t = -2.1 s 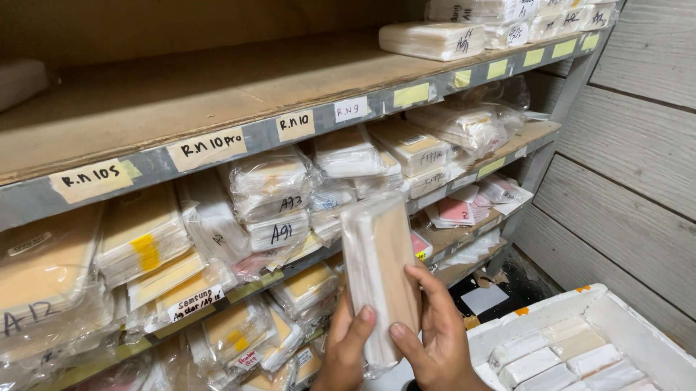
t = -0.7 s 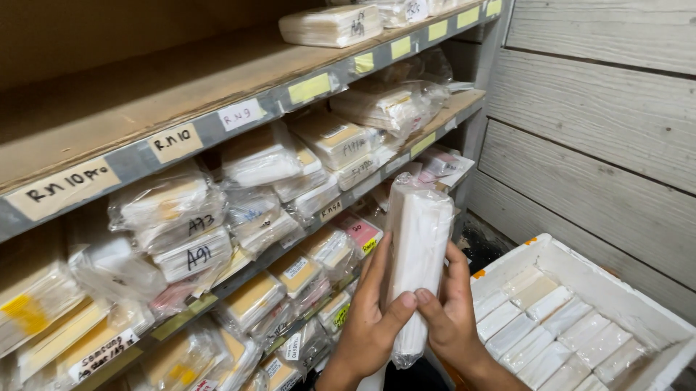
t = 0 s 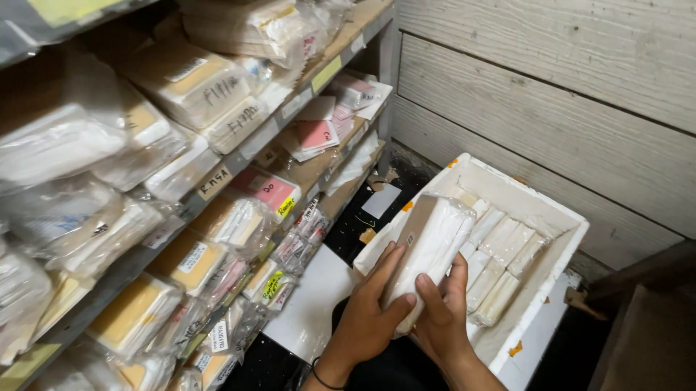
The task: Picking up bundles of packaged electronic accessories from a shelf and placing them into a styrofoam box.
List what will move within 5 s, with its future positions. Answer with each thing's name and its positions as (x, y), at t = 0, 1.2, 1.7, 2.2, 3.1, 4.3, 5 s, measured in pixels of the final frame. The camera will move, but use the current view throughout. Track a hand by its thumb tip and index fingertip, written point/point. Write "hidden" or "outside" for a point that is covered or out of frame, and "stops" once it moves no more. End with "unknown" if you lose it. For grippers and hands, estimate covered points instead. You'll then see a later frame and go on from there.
plastic-wrapped beige and white bundle: (426, 261) (435, 268) (424, 277) (414, 271) stops
left hand: (411, 302)/(405, 251) (434, 289)/(426, 258) (418, 252)/(404, 265) (415, 262)/(400, 274) (416, 258)/(404, 268) (392, 220)/(378, 222) (294, 198)/(273, 183)
right hand: (422, 283)/(440, 245) (442, 273)/(440, 251) (425, 277)/(419, 267) (420, 271)/(413, 261) (418, 271)/(415, 270) (417, 259)/(419, 251) (352, 197)/(358, 176)

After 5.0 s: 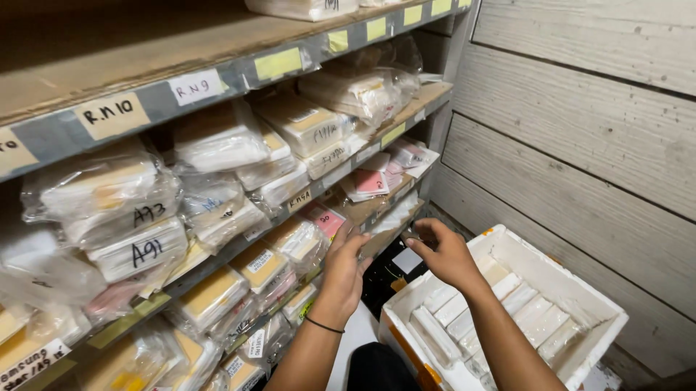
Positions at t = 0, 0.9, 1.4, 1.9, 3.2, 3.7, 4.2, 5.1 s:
plastic-wrapped yellow bundle marked A91: (302, 7) (302, 7) outside outside (304, 171) (303, 222) (341, 237) (321, 271)
left hand: (369, 234)/(345, 219) outside outside outside (296, 215)/(247, 162) (271, 260)/(248, 212) (299, 273)/(278, 224) (315, 308)/(286, 239)
right hand: (410, 244)/(416, 227) outside outside outside (348, 228)/(355, 180) (353, 256)/(343, 206) (387, 259)/(369, 216) (329, 314)/(331, 248)

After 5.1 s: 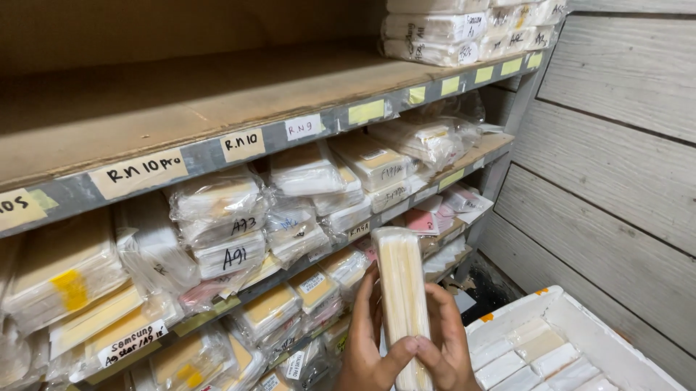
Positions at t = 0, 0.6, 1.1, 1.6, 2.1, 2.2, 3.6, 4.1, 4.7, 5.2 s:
plastic-wrapped yellow bundle marked A91: (405, 304) (396, 312) (385, 304) (380, 310) (394, 322) (398, 322) (518, 380) outside outside outside
left hand: (413, 338)/(379, 269) (399, 347)/(373, 275) (389, 329)/(367, 289) (353, 305)/(364, 288) (361, 309)/(376, 292) (366, 310)/(382, 295) outside/(493, 347) outside/(516, 390) outside outside
right hand: (413, 348)/(416, 284) (406, 356)/(415, 283) (383, 353)/(416, 291) (416, 335)/(409, 295) (430, 336)/(415, 295) (434, 332)/(416, 298) outside/(523, 367) outside outside outside/(495, 385)

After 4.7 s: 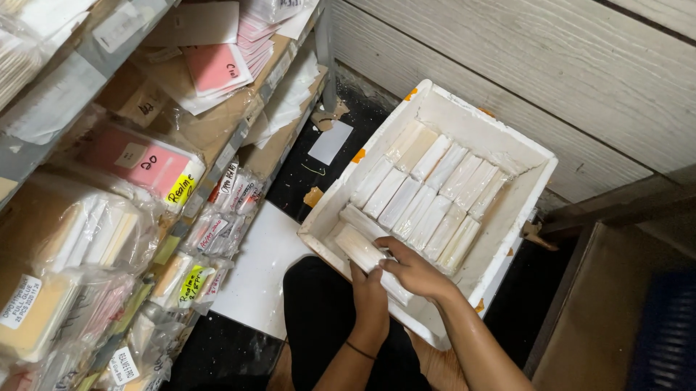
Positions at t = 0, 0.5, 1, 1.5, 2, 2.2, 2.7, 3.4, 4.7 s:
plastic-wrapped yellow bundle marked A91: (372, 263) (356, 241) (352, 237) (354, 239) (353, 239) (347, 236) (347, 236) hidden hidden
left hand: (378, 270)/(368, 251) (362, 243)/(341, 243) (363, 234)/(343, 239) (362, 233)/(343, 243) (361, 233)/(343, 241) (361, 227)/(343, 229) (320, 222)/(309, 215) outside unknown
right hand: (385, 263)/(376, 244) (372, 246)/(359, 234) (362, 249)/(356, 232) (364, 247)/(359, 232) (368, 259)/(368, 249) (365, 258)/(367, 249) (345, 244)/(341, 235) outside unknown

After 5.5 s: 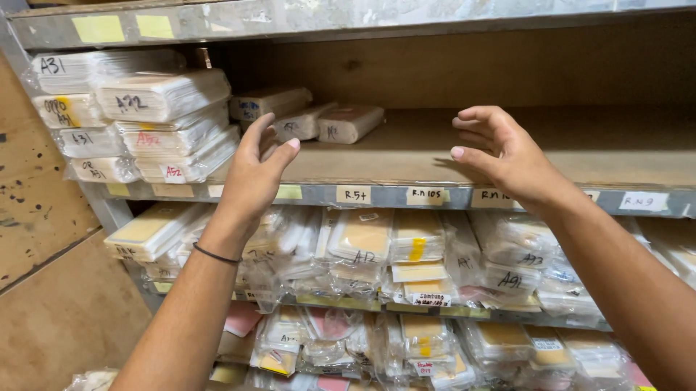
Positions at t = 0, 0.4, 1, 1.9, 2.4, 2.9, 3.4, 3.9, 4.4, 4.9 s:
beige A52 bundle with yellow tape: (270, 103) (270, 103) (270, 103) (282, 105) (287, 106) (297, 109) (325, 119) (402, 138) (444, 146) (445, 144)
beige bundle marked Sams/Oppo A52: (270, 133) (270, 133) (270, 133) (270, 133) (279, 133) (292, 134) (318, 147) (390, 174) (433, 188) (445, 189)
pink and white bundle marked A72: (303, 122) (303, 122) (303, 122) (303, 122) (316, 127) (330, 127) (366, 140) (453, 163) (508, 176) (509, 176)
pink and white bundle marked A72: (350, 123) (350, 123) (350, 123) (347, 130) (357, 132) (371, 132) (412, 146) (513, 167) (568, 177) (572, 175)
left hand: (296, 144)/(268, 118) (283, 139)/(255, 121) (270, 114)/(247, 121) (259, 86)/(257, 102) (260, 85)/(257, 105) (282, 98)/(286, 113) (319, 111)/(311, 119) (390, 126)/(374, 132) (424, 164)/(404, 141) (424, 168)/(403, 142)
right hand: (454, 156)/(462, 113) (418, 150)/(424, 118) (377, 135)/(386, 118) (348, 124)/(365, 111) (356, 126)/(370, 114) (369, 122)/(372, 126) (415, 135)/(411, 131) (505, 153)/(503, 143) (553, 162)/(563, 148) (568, 166)/(601, 143)

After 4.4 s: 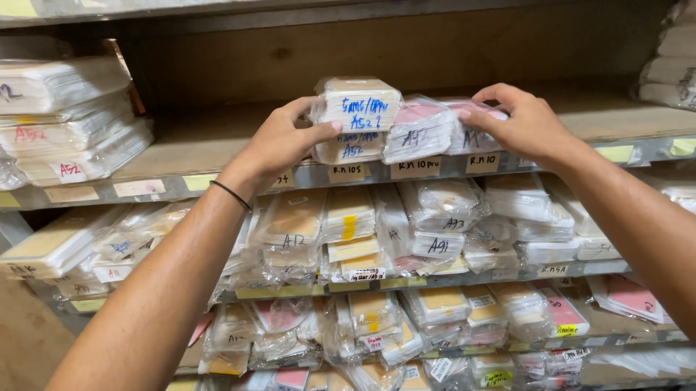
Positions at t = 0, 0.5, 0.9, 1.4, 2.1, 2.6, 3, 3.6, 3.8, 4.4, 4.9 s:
beige A52 bundle with yellow tape: (359, 104) (359, 103) (362, 103) (358, 94) (361, 115) (354, 169) (377, 234) (464, 262) (451, 264) (463, 286) (507, 295)
beige bundle marked Sams/Oppo A52: (350, 146) (348, 131) stops
left hand: (341, 124)/(324, 104) (342, 128)/(323, 106) (352, 94)/(317, 77) (351, 85)/(335, 84) (347, 114)/(333, 102) (351, 221)/(314, 174) (368, 306)/(335, 232) (483, 339)/(418, 246) (476, 333)/(426, 245) (481, 335)/(440, 249) (520, 340)/(490, 254)
right hand: (462, 114)/(472, 103) (474, 117)/(501, 94) (421, 108)/(432, 79) (380, 111)/(387, 81) (394, 134)/(394, 89) (401, 227)/(407, 184) (421, 296)/(427, 245) (472, 348)/(518, 310) (462, 362)/(492, 319) (485, 364)/(484, 277) (515, 367)/(522, 282)

